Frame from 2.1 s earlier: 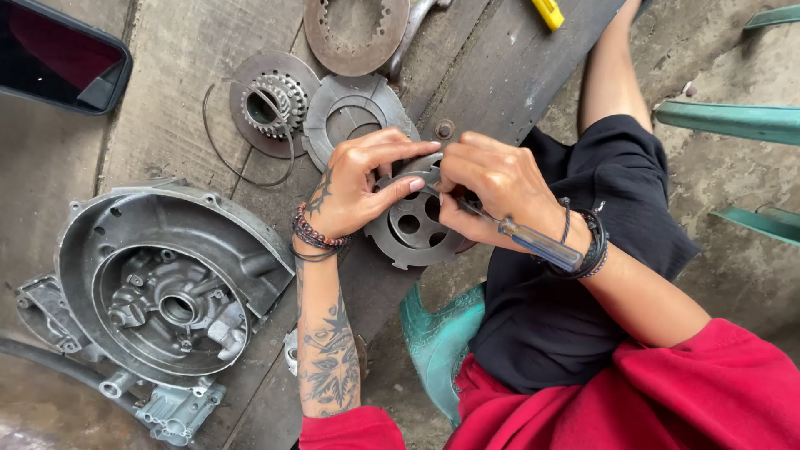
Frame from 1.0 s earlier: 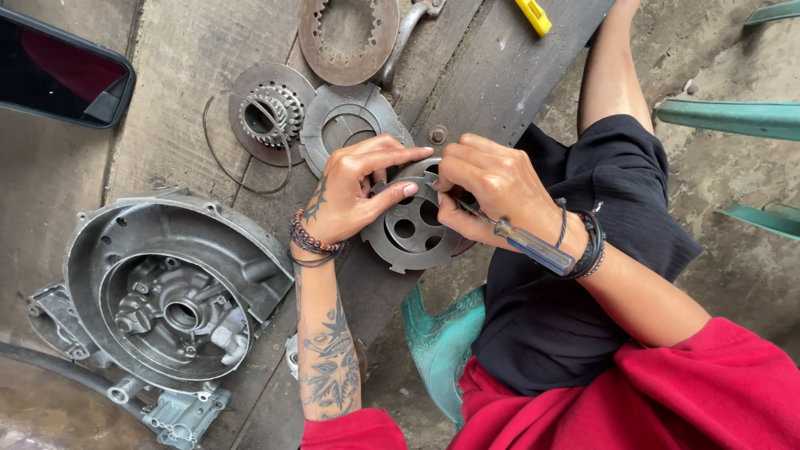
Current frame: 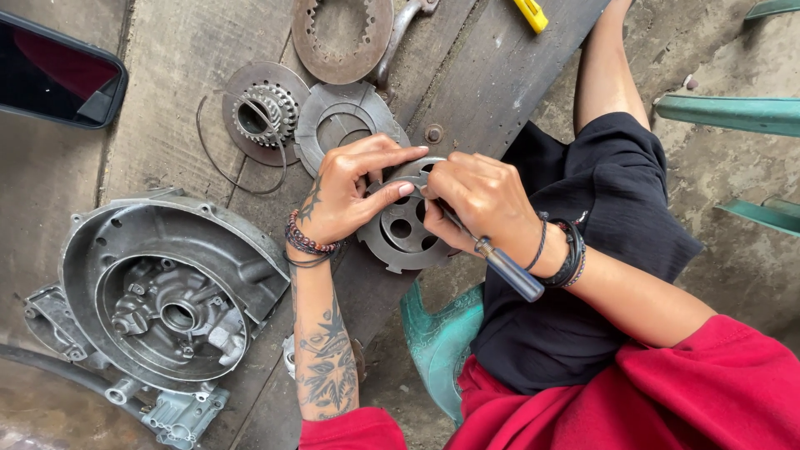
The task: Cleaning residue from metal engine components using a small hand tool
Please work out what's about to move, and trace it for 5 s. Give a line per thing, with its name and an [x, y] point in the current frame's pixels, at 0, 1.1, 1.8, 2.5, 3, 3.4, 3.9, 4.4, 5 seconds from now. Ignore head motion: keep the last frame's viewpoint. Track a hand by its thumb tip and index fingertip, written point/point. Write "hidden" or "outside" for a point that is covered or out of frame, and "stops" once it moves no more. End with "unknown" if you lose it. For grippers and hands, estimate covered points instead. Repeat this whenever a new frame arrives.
blue-handled screwdriver: [485, 247] [506, 241] [571, 177] [506, 229] [718, 210] [780, 76] [798, 86] [513, 248] [513, 230]
right hand: [432, 186]/[439, 205] [435, 196]/[446, 211] [483, 146]/[474, 138] [436, 190]/[434, 186] [694, 149]/[659, 170] outside [779, 39]/[683, 51] [443, 218]/[432, 206] [439, 197]/[453, 197]

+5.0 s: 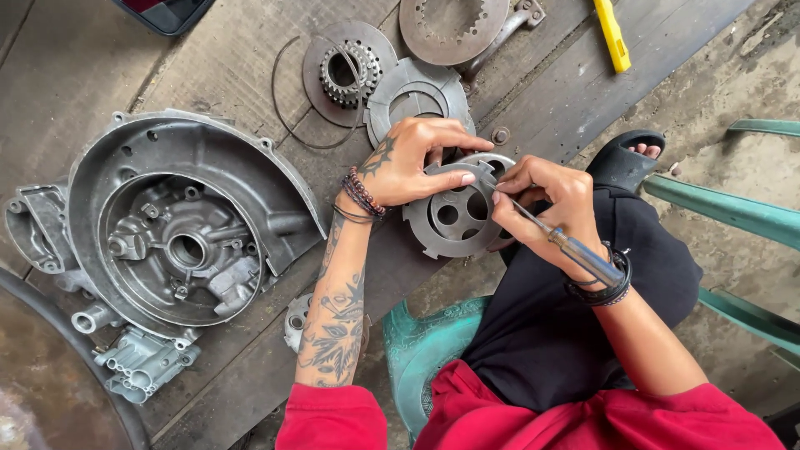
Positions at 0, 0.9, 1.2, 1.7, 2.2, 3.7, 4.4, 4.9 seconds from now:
blue-handled screwdriver: [556, 235] [575, 229] [672, 193] [653, 193] [610, 206] [632, 231] [558, 229] [543, 235]
gray tabbed clutch plate ring: [455, 210] [457, 210] [460, 210] [477, 193] [472, 203] [476, 215] stops
left hand: [476, 177]/[492, 148] [471, 174]/[493, 143] [457, 165]/[492, 133] [454, 154]/[475, 98] [450, 172]/[492, 126] [462, 177]/[486, 139] [468, 176]/[484, 139] [470, 181]/[486, 148]
right hand: [493, 189]/[504, 193] [504, 185]/[513, 188] [600, 139]/[606, 144] [603, 143]/[551, 143] [559, 157]/[528, 151] [636, 180]/[608, 142] [505, 191]/[499, 187] [495, 189]/[498, 183]

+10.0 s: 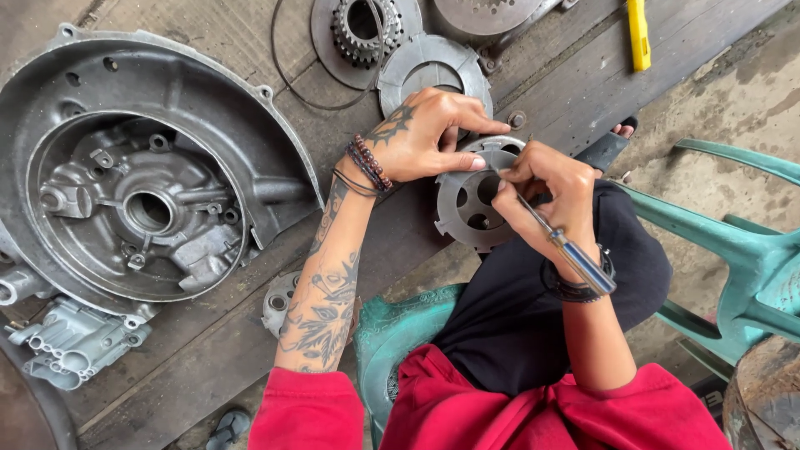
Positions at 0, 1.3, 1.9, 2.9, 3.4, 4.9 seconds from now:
right hand: [508, 178]/[507, 182] [510, 172]/[513, 179] [510, 180]/[521, 194] [510, 177]/[516, 187] stops

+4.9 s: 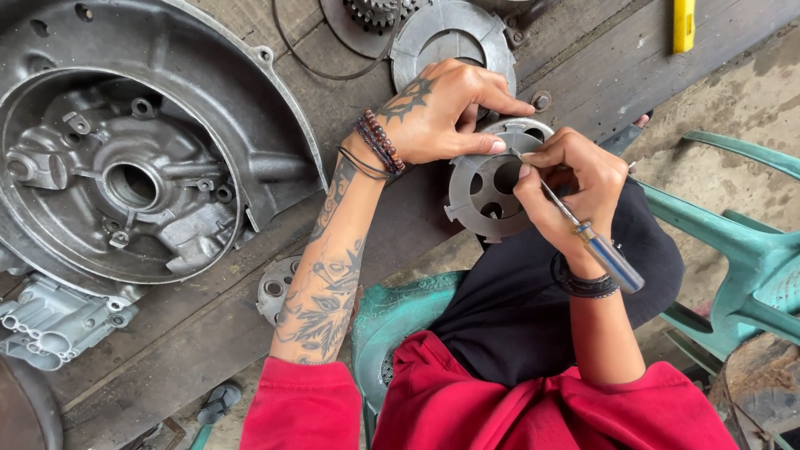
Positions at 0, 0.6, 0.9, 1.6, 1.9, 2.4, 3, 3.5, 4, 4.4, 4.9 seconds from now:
blue-handled screwdriver: [584, 230] [588, 229] [578, 230] [580, 228] [576, 234] [622, 212] [595, 210] [597, 205] [593, 197] [610, 192] [607, 166]
right hand: [531, 167]/[536, 175] [529, 167]/[535, 178] [528, 166]/[539, 179] [530, 164]/[541, 177] [526, 167]/[535, 179] [543, 160]/[546, 152] [524, 145]/[530, 150] [518, 141]/[530, 156] [522, 140]/[533, 150] [537, 128]/[544, 128] [539, 97]/[547, 107]

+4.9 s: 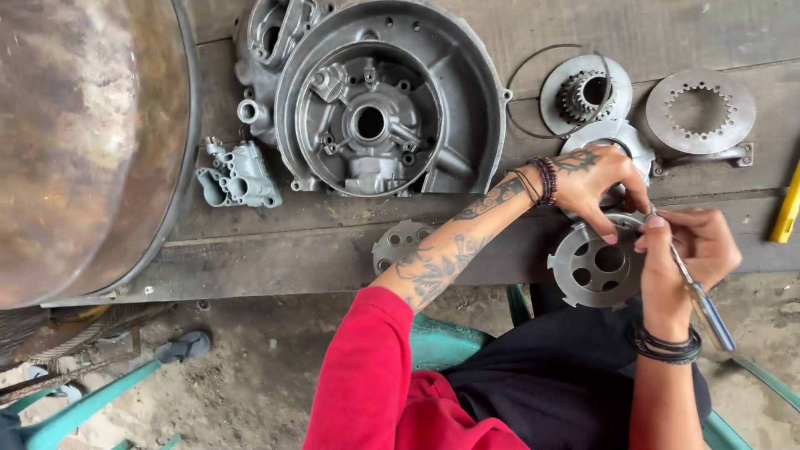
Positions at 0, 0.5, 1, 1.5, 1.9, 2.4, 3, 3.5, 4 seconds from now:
blue-handled screwdriver: [694, 288] [697, 299] [700, 312] [683, 319] [675, 313] [680, 315] [669, 302] [667, 297] [681, 298]
left hand: [616, 248]/[644, 218] [608, 249]/[646, 224] [615, 246]/[646, 220] [609, 247]/[641, 226] [611, 246]/[640, 225] [610, 245]/[639, 224] [675, 176]/[693, 158] outside [631, 72]/outside
right hand: [661, 215]/[664, 224] [676, 228]/[678, 230] [668, 243]/[656, 240] [637, 258]/[639, 260] [634, 250]/[641, 251] [629, 252]/[634, 260] [627, 248]/[628, 247] [626, 245]/[628, 258] [650, 239]/[648, 246]

